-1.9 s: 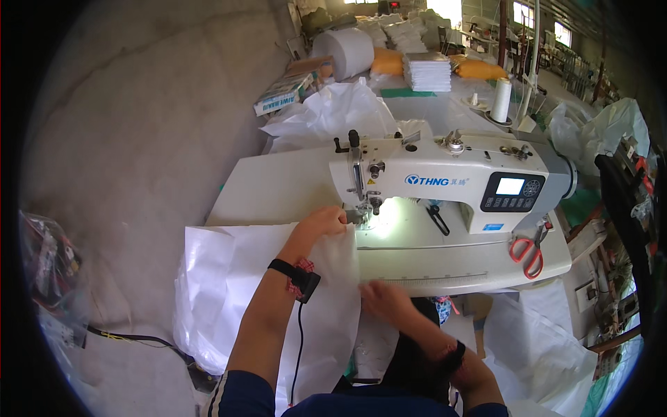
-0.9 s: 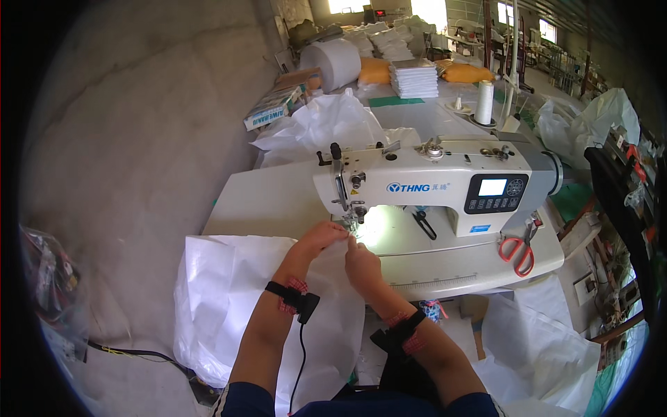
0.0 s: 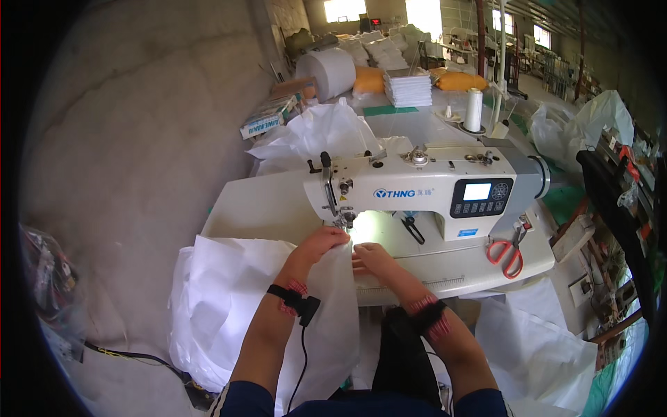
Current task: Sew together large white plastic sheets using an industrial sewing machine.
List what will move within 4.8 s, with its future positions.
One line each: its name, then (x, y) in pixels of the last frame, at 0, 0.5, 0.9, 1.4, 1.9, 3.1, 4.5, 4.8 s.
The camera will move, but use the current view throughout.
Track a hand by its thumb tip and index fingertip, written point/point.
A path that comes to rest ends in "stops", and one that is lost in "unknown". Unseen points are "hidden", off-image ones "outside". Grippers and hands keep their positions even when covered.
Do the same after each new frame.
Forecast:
large white plastic sheet bag: (261, 313) (260, 313) (262, 313) (260, 309) (259, 306) (259, 301) (253, 303) (253, 298)
left hand: (347, 237)/(349, 241) (347, 239)/(336, 245) (348, 239)/(339, 240) (346, 258)/(347, 245) (338, 252)/(341, 243) (351, 255)/(348, 246) (337, 249)/(339, 241) (330, 232)/(330, 227)
right hand: (357, 248)/(352, 255) (350, 255)/(354, 249) (349, 275)/(352, 256) (346, 271)/(349, 264) (342, 267)/(347, 255) (361, 215)/(357, 220) (350, 317)/(350, 315) (386, 281)/(389, 277)

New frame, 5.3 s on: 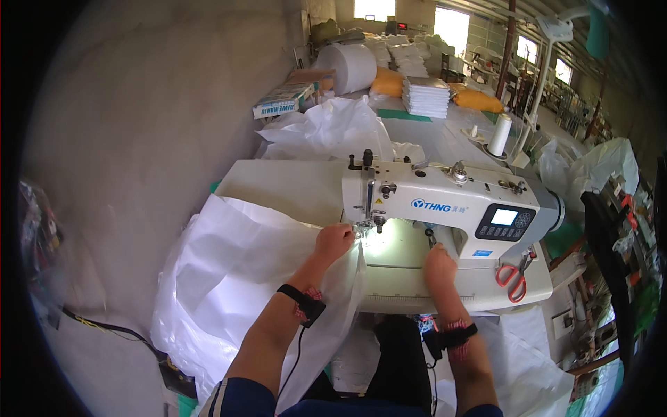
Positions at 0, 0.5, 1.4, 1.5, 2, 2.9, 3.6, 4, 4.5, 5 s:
large white plastic sheet bag: (255, 292) (250, 295) (261, 295) (261, 295) (248, 289) (244, 293) (244, 313) (246, 311) (250, 316) (249, 323)
black thread snips: (431, 241) (365, 237) (430, 240) (439, 239) stops
left hand: (352, 234)/(348, 235) (353, 232)/(349, 233) (264, 301)/(258, 287) (248, 318)/(242, 305) (234, 329)/(223, 311) (216, 255)/(213, 243) (235, 312)/(214, 294) (256, 376)/(246, 368) (319, 388)/(311, 374) (307, 393)/(300, 390)
right hand: (431, 257)/(435, 253) (368, 252)/(372, 245) (420, 253)/(431, 253) (397, 292)/(403, 291) (298, 363)/(288, 349) (285, 403)/(272, 394) (308, 413)/(311, 416) (305, 390)/(307, 392) (304, 400)/(305, 397) (303, 408)/(296, 403)

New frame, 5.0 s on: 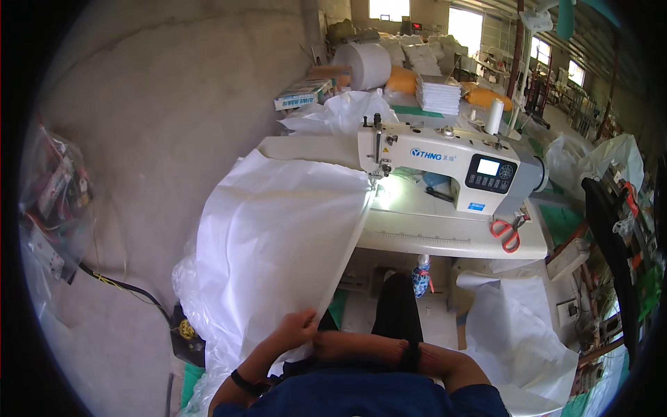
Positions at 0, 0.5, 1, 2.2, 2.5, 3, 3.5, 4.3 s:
large white plastic sheet bag: (273, 255) (276, 252) (280, 247) (288, 239) (286, 238) (292, 233) (289, 225) (290, 217)
left hand: (318, 323)/(312, 322) (339, 333)/(331, 333) (344, 324)/(336, 325) (365, 205)/(371, 200) (348, 221)/(350, 213) (304, 201)/(297, 188) (313, 190)/(306, 180) (288, 189)/(294, 182)
right hand: (312, 351)/(306, 347) (370, 262)/(374, 261) (367, 228)/(375, 215) (375, 213)/(378, 212) (370, 225)/(374, 222) (367, 218)/(374, 206) (365, 233)/(369, 236) (304, 310)/(291, 309)

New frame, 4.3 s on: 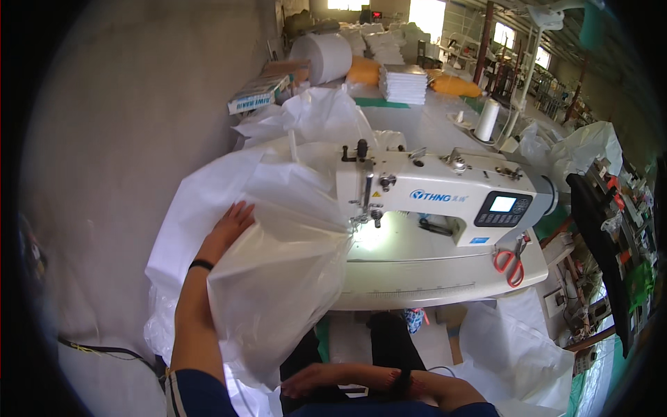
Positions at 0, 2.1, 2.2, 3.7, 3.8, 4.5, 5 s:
large white plastic sheet bag: (255, 261) (250, 335) (250, 335) (252, 318) (251, 316) (252, 311) (254, 295)
left hand: (248, 230)/(254, 219) (288, 383)/(288, 382) (293, 385)/(293, 383) outside outside (343, 414)/(336, 413) (352, 379)/(344, 380)
right hand: (298, 389)/(282, 384) (284, 408)/(297, 393) (288, 412)/(297, 398) (312, 401)/(307, 393) (314, 394)/(307, 386) (353, 290)/(361, 272) (353, 305)/(362, 276)

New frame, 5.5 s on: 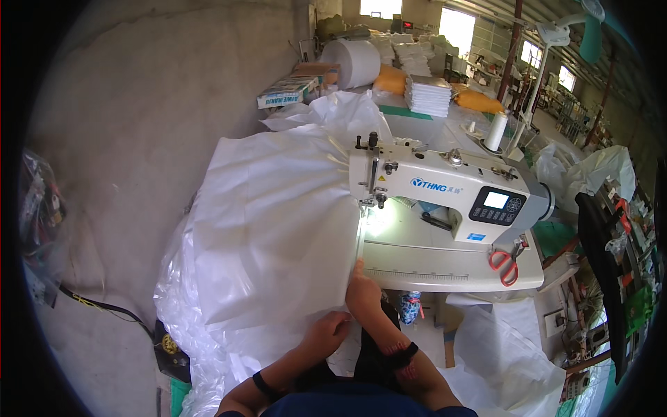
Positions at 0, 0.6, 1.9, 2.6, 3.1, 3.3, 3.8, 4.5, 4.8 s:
large white plastic sheet bag: (266, 250) (265, 251) (259, 241) (251, 267) (261, 263) (262, 257) (268, 253) (257, 259) (255, 267)
left hand: (347, 326)/(346, 316) (286, 262)/(278, 235) (200, 204)/(202, 185) (327, 352)/(322, 338) unknown
right hand: (354, 284)/(366, 260) (357, 268)/(363, 253) (361, 232)/(364, 230) (329, 304)/(329, 309) (331, 320)/(321, 323) (316, 296)/(314, 292) (297, 269)/(303, 264) (293, 376)/(279, 366) (297, 333)/(297, 326)

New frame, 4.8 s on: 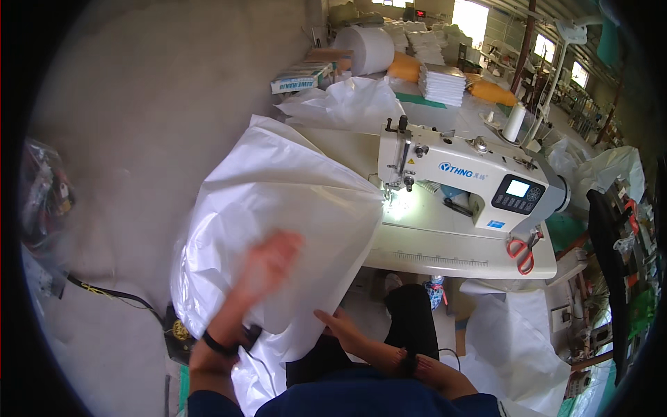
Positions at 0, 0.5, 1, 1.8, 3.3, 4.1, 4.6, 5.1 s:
large white plastic sheet bag: (276, 250) (286, 265) (286, 255) (288, 260) (286, 252) (284, 264) (284, 257) (293, 249)
left hand: (296, 253)/(298, 247) (317, 298)/(310, 290) (351, 356)/(349, 353) (354, 321)/(352, 309) (373, 311)/(368, 311) (374, 314)/(367, 315) (370, 303)/(366, 302) (287, 237)/(276, 219)
right hand: (318, 318)/(317, 310) (345, 345)/(338, 339) (350, 309)/(354, 299) (340, 337)/(334, 332) (387, 228)/(389, 228) (381, 246)/(387, 238) (379, 266)/(389, 243) (382, 240)/(387, 229)

